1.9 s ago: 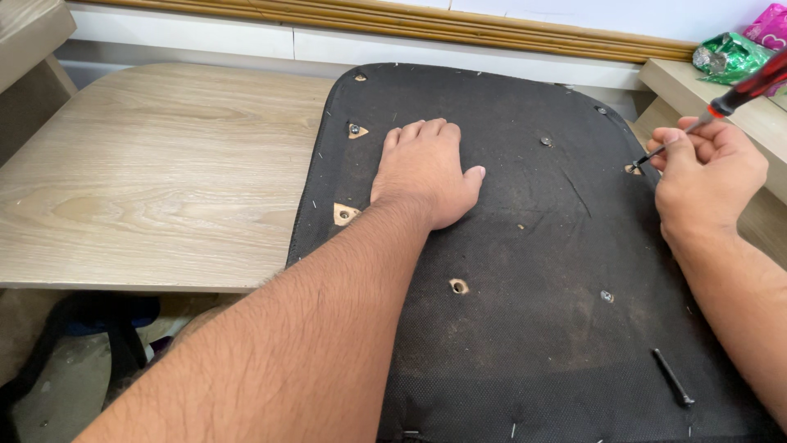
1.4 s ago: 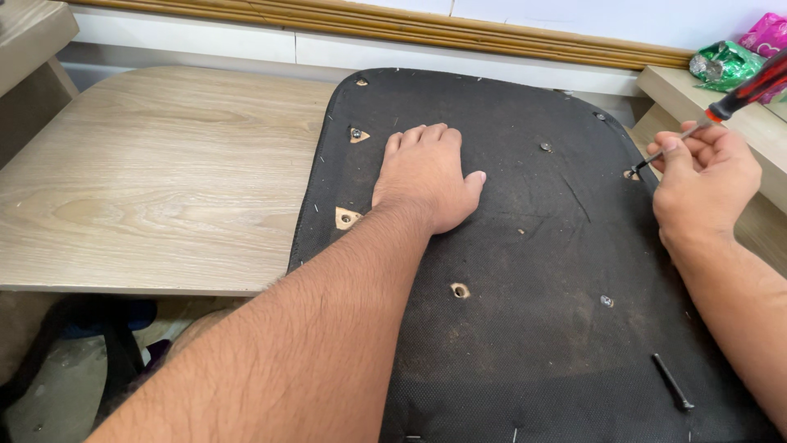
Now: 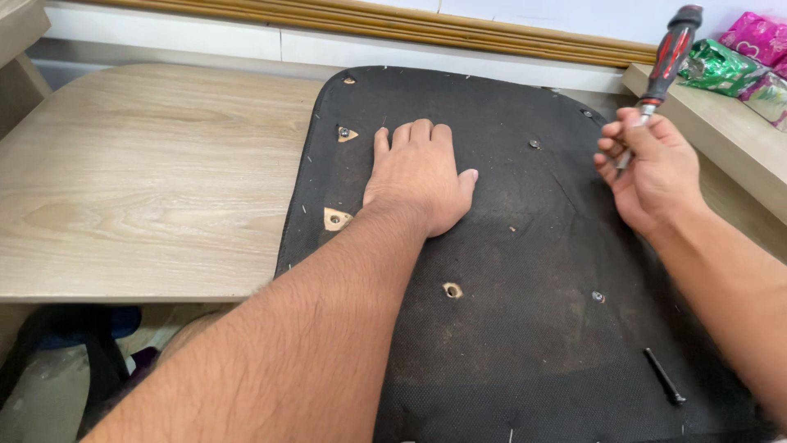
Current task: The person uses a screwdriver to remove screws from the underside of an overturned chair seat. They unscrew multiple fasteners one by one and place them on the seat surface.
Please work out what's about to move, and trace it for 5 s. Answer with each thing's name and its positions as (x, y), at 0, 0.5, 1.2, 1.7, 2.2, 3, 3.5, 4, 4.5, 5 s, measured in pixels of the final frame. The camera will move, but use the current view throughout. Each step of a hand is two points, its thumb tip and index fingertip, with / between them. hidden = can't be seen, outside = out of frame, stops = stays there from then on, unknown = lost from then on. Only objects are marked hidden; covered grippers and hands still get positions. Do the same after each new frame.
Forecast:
red and black screwdriver: (653, 96) (632, 118) (623, 73) (613, 82) (602, 73) (578, 64) (590, 68) (590, 69) stops
left hand: (471, 173)/(437, 135) (491, 188)/(464, 154) (557, 196)/(529, 142) (561, 209)/(534, 156) (557, 214)/(530, 166) (555, 208)/(523, 164) (556, 209)/(524, 162) (555, 219)/(524, 163) (543, 207)/(512, 150) (540, 198)/(505, 149)
right hand: (629, 115)/(621, 119) (576, 125)/(565, 126) (579, 88)/(568, 98) (566, 98)/(557, 107) (553, 105)/(559, 109) (548, 113)/(547, 113) (552, 113)/(551, 110) (548, 115)/(552, 111) (548, 113)/(552, 111) (549, 114)/(559, 108)

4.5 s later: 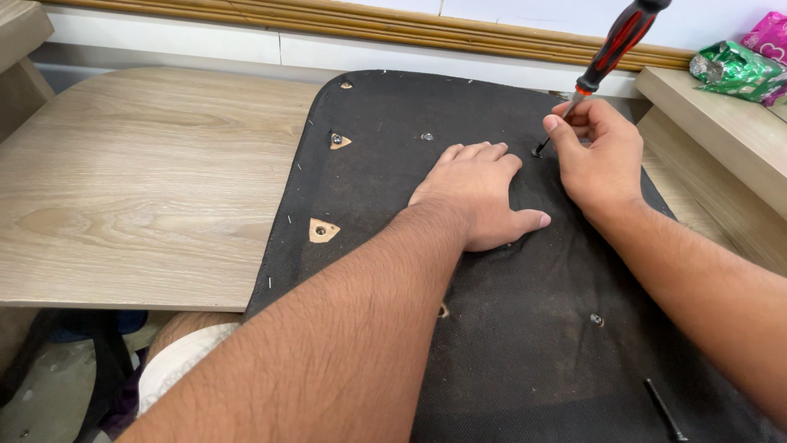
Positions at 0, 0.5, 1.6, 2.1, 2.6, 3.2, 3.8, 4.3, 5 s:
red and black screwdriver: (595, 74) (595, 80) (591, 76) (588, 74) (596, 72) (550, 89) (465, 122) stops
left hand: (543, 220)/(512, 158) (540, 210)/(505, 157) (533, 203)/(502, 156) (530, 204)/(502, 156) (528, 202)/(500, 155) (524, 189)/(484, 106) (524, 180)/(484, 135) (516, 187)/(484, 138) (517, 186)/(484, 137)
right hand: (552, 120)/(556, 117) (552, 121)/(562, 115) (550, 122)/(549, 109) (548, 124)/(550, 110) (550, 124)/(554, 108) (557, 123)/(546, 129) (537, 131)/(539, 133) (539, 150)/(535, 132) (533, 152)/(528, 127)

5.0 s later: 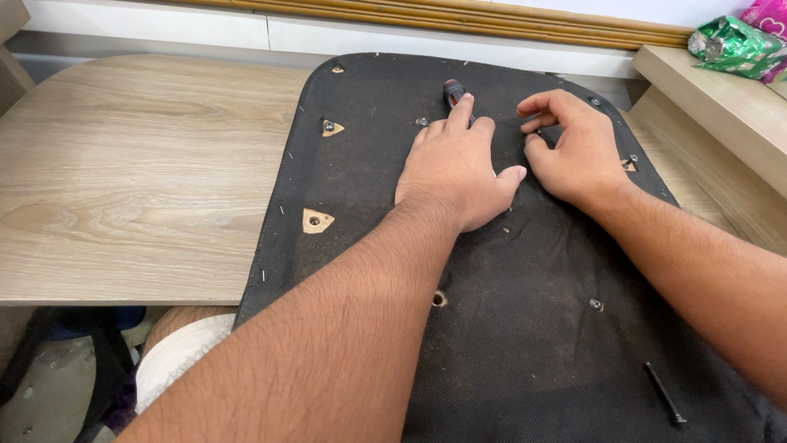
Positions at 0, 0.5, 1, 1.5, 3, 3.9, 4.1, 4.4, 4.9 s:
right hand: (532, 137)/(527, 111) (531, 134)/(536, 109) (529, 134)/(530, 103) (536, 130)/(534, 107) (535, 131)/(536, 110) (536, 129)/(533, 112) (540, 129)/(541, 109) (538, 135)/(544, 120) (557, 121)/(557, 105)

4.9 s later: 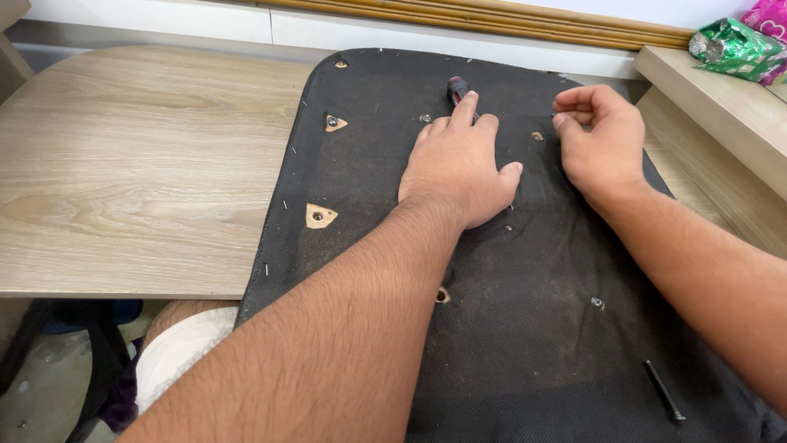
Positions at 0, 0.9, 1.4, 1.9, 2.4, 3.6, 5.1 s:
right hand: (559, 119)/(560, 104) (542, 128)/(545, 118) (536, 130)/(544, 120) (544, 128)/(551, 123) stops

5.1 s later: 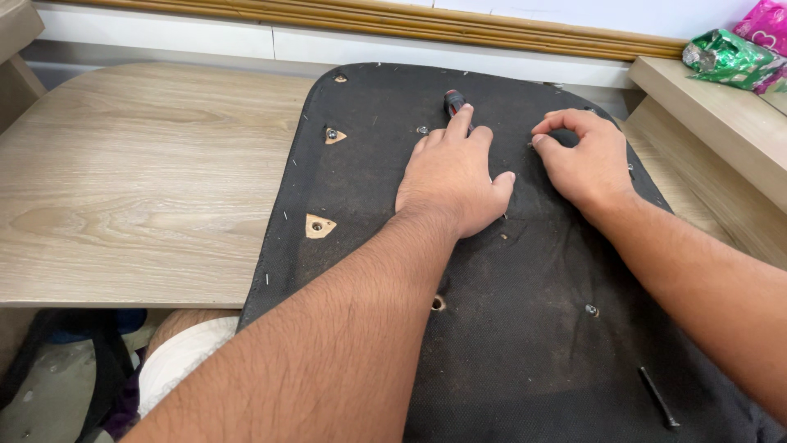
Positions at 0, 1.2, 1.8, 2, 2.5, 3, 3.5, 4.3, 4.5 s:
left hand: (503, 178)/(477, 132) (507, 198)/(477, 149) (509, 188)/(474, 149) (509, 186)/(474, 147) (506, 189)/(473, 148) stops
right hand: (536, 138)/(542, 134) (538, 123)/(547, 118) (537, 127)/(544, 124) (535, 130)/(544, 128) (531, 131)/(542, 127) (536, 131)/(543, 130) (537, 129)/(546, 129) (534, 132)/(549, 136) (534, 130)/(544, 130)

